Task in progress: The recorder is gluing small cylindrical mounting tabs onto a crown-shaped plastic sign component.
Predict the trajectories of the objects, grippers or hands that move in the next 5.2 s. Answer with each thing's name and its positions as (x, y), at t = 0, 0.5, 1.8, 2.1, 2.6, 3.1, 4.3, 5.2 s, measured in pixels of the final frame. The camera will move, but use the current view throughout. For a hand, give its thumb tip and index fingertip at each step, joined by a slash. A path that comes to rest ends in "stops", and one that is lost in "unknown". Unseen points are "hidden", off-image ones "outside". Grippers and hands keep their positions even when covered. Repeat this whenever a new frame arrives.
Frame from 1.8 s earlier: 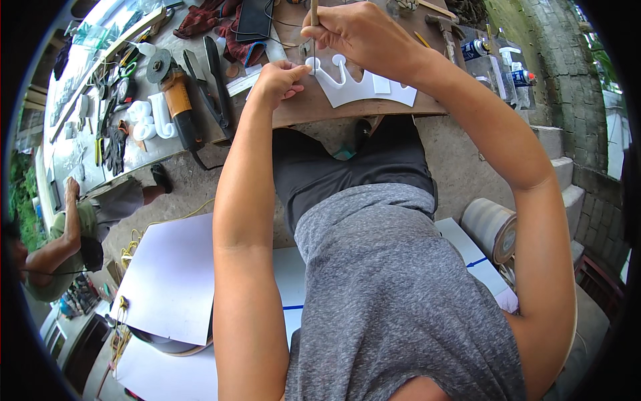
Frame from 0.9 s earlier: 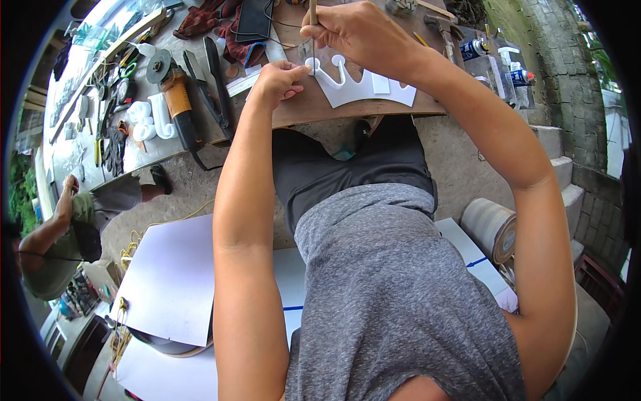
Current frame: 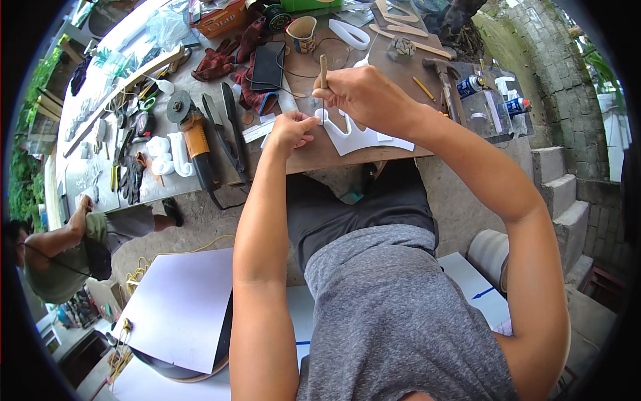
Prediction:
wooden-handled metal rod tool: (324, 80) (325, 75) (512, 101) (501, 103) (498, 107) (496, 110) hidden (506, 107)
left hand: (320, 116)/(311, 122) (320, 116)/(312, 121) (307, 122)/(300, 124) stops
right hand: (321, 97)/(336, 92) (320, 93)/(338, 90) (511, 102)/(513, 99) (499, 104)/(501, 103) (495, 107)/(496, 105) (494, 110)/(495, 108) unknown

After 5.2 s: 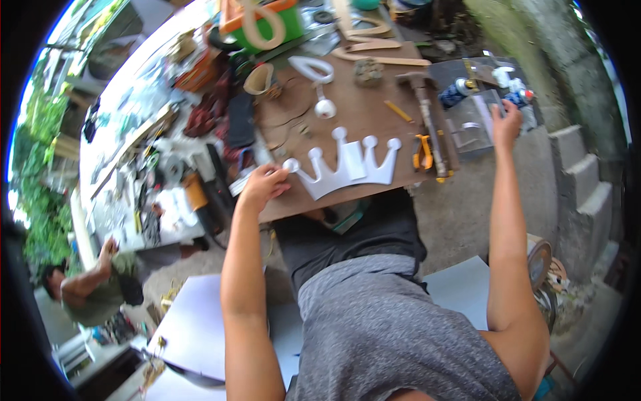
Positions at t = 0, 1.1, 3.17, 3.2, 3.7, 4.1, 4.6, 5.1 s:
wooden-handled metal rod tool: (502, 108) (493, 118) stops
left hand: (286, 170)/(284, 171) (235, 207)/(241, 206) (291, 163)/(284, 163) (291, 163)/(285, 163) (293, 163)/(286, 163) (293, 162)/(288, 163) (293, 164)/(289, 166) (276, 167)/(273, 169)
right hand: (495, 105)/(503, 101) (427, 143)/(428, 137) (304, 170)/(302, 167) (304, 170)/(302, 167) (303, 170)/(302, 167) (303, 169)/(303, 166) (321, 162)/(320, 156) (377, 177)/(378, 171)

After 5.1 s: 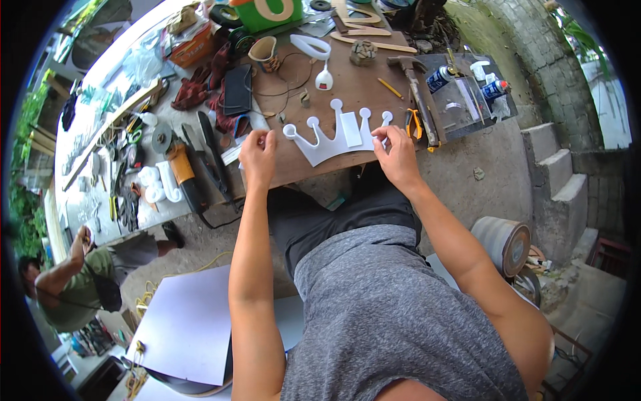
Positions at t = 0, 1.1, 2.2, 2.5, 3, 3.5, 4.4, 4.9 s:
left hand: (274, 134)/(269, 137) (298, 205)/(294, 206) (300, 205)/(296, 205) (300, 204)/(296, 205) (299, 205)/(296, 206) (300, 206)/(295, 206) outside outside
right hand: (377, 141)/(377, 135) (410, 131)/(411, 126) (406, 130)/(405, 123) (407, 130)/(406, 124) (418, 123)/(419, 118) (464, 102)/(465, 99) (338, 190)/(337, 185) (337, 205)/(336, 200)

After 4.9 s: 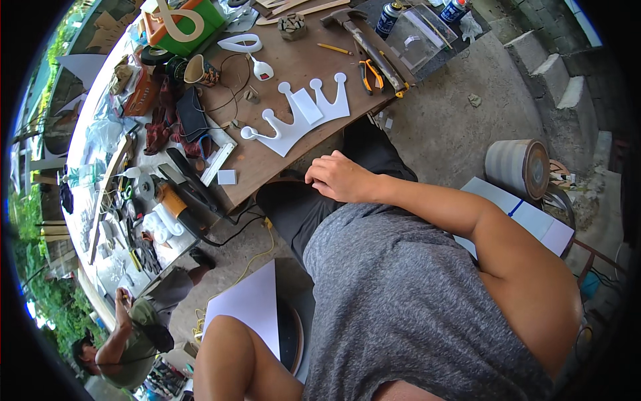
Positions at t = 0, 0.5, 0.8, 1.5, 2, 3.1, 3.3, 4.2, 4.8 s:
yellow and black utility knife: (399, 74) (399, 74) (399, 74) (399, 74) (399, 74) (399, 74) (400, 68) (406, 41) (301, 178)
left hand: outside outside outside outside (244, 291)/(246, 290) (288, 204)/(288, 203) (288, 204)/(287, 203) (290, 201)/(287, 201) (264, 174)/(268, 160)

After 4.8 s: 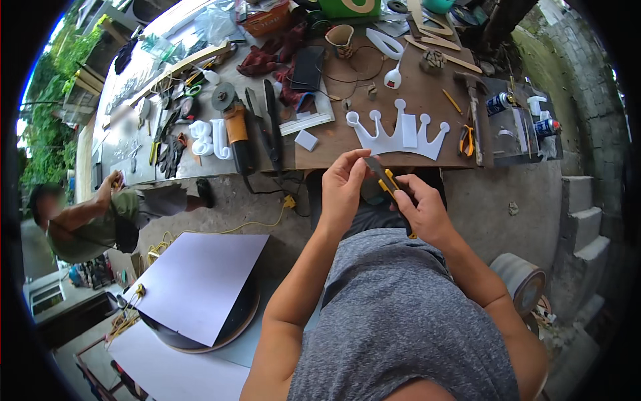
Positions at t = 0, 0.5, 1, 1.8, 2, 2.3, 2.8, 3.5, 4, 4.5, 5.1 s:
yellow and black utility knife: (389, 183) (389, 182) (383, 187) (389, 191) (387, 191) (391, 191) (432, 150) (445, 134) (450, 126) (441, 104) (441, 110)
left hand: (363, 160)/(371, 152) (362, 162)/(372, 161) (363, 162)/(367, 164) (365, 171)/(367, 173) (362, 171)/(366, 173) (349, 168)/(353, 170) (353, 190)/(350, 195) (356, 198)/(350, 196) stops
right hand: (398, 191)/(394, 182) (400, 193)/(399, 184) (400, 192)/(398, 184) (399, 195)/(396, 188) (398, 196)/(395, 189) (400, 195)/(396, 189) (433, 159)/(433, 152) (449, 145)/(451, 134) (458, 137)/(460, 122) (450, 113)/(452, 100) (522, 127)/(529, 123)

